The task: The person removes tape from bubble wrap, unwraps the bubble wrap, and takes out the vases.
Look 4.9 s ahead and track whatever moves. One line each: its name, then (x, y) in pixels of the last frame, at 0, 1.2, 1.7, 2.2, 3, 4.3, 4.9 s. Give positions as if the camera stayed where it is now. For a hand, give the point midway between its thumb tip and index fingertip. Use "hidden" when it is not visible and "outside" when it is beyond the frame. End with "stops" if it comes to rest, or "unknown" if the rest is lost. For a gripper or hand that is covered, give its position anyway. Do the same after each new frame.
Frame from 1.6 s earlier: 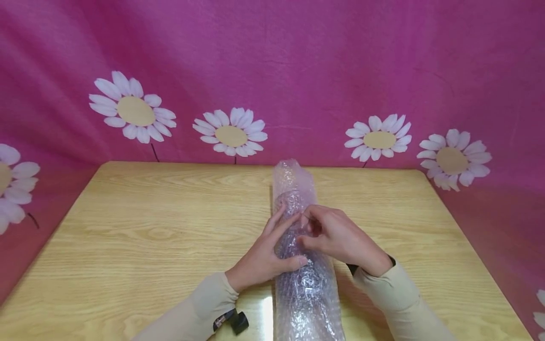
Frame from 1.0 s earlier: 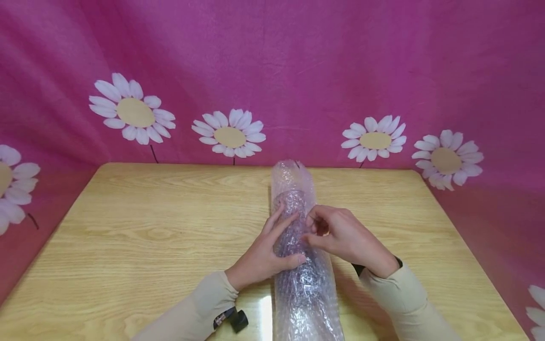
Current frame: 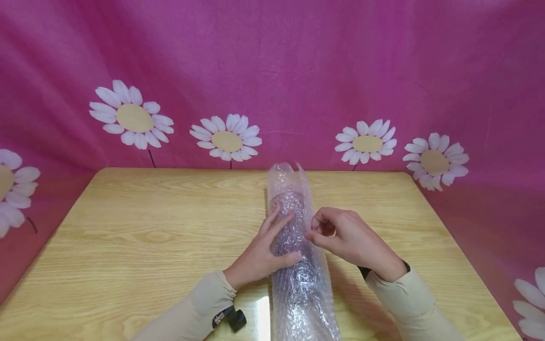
right hand: (312, 232) (314, 239) (316, 239) (318, 238) (309, 268) (306, 279) (307, 278)

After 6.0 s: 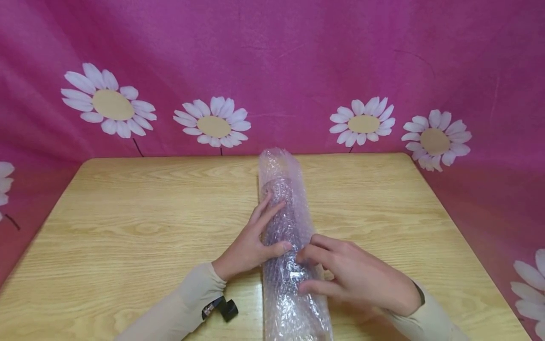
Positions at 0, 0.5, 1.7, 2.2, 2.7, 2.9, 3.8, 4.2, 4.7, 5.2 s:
right hand: (299, 273) (304, 274) (307, 278) stops

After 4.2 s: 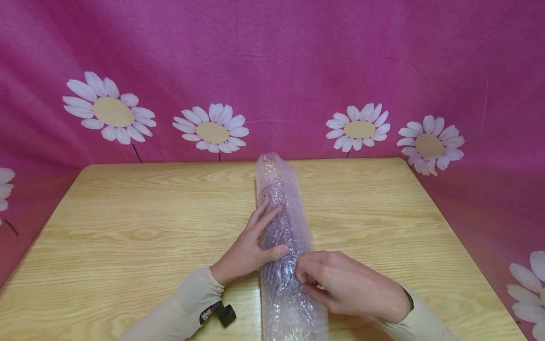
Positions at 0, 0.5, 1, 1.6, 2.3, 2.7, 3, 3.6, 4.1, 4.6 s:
clear bubble wrap sheet: (286, 245) (286, 245) (287, 246) (288, 247) (289, 247) (291, 247) (291, 247) (294, 246) (297, 247) (301, 247)
right hand: (304, 283) (305, 284) (304, 283) (307, 278) (312, 258) (314, 241) (316, 235) (321, 229) (326, 225) (332, 223)

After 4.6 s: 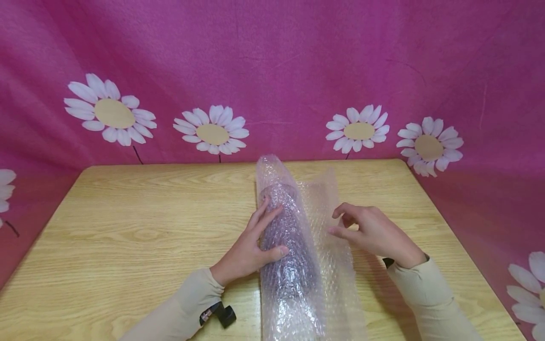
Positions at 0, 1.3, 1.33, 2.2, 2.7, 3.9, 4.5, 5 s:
right hand: (332, 224) (340, 227) (340, 227) (345, 226) (347, 226) (351, 216) (330, 236) (314, 250)

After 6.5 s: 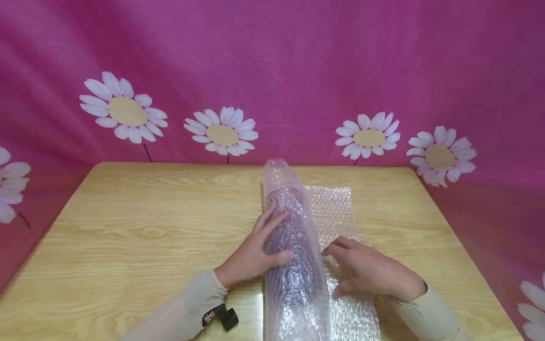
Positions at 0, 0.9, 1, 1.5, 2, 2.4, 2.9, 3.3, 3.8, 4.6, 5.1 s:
right hand: (327, 272) (329, 269) (330, 268) (329, 268) (329, 268) (329, 264) stops

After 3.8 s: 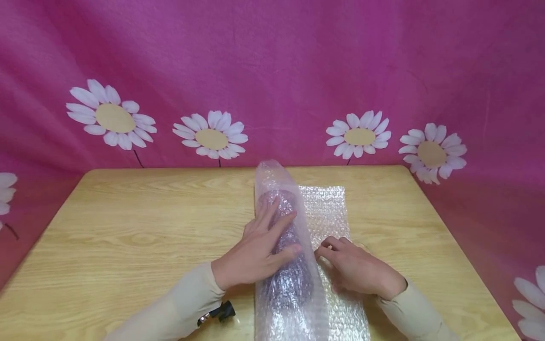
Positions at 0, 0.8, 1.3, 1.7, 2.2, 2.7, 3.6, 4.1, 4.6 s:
clear bubble wrap sheet: (301, 253) (302, 254) (302, 255) (300, 256) (298, 256) (295, 256) (291, 256) (288, 255) (286, 254)
dark purple vase: (283, 249) (281, 251) (280, 251) (277, 251) (273, 250) (270, 250) (263, 250) (258, 249) (254, 250)
left hand: (300, 226) (325, 235) (322, 239) (316, 242) (306, 244) (298, 244) (284, 241) (274, 239) (267, 239)

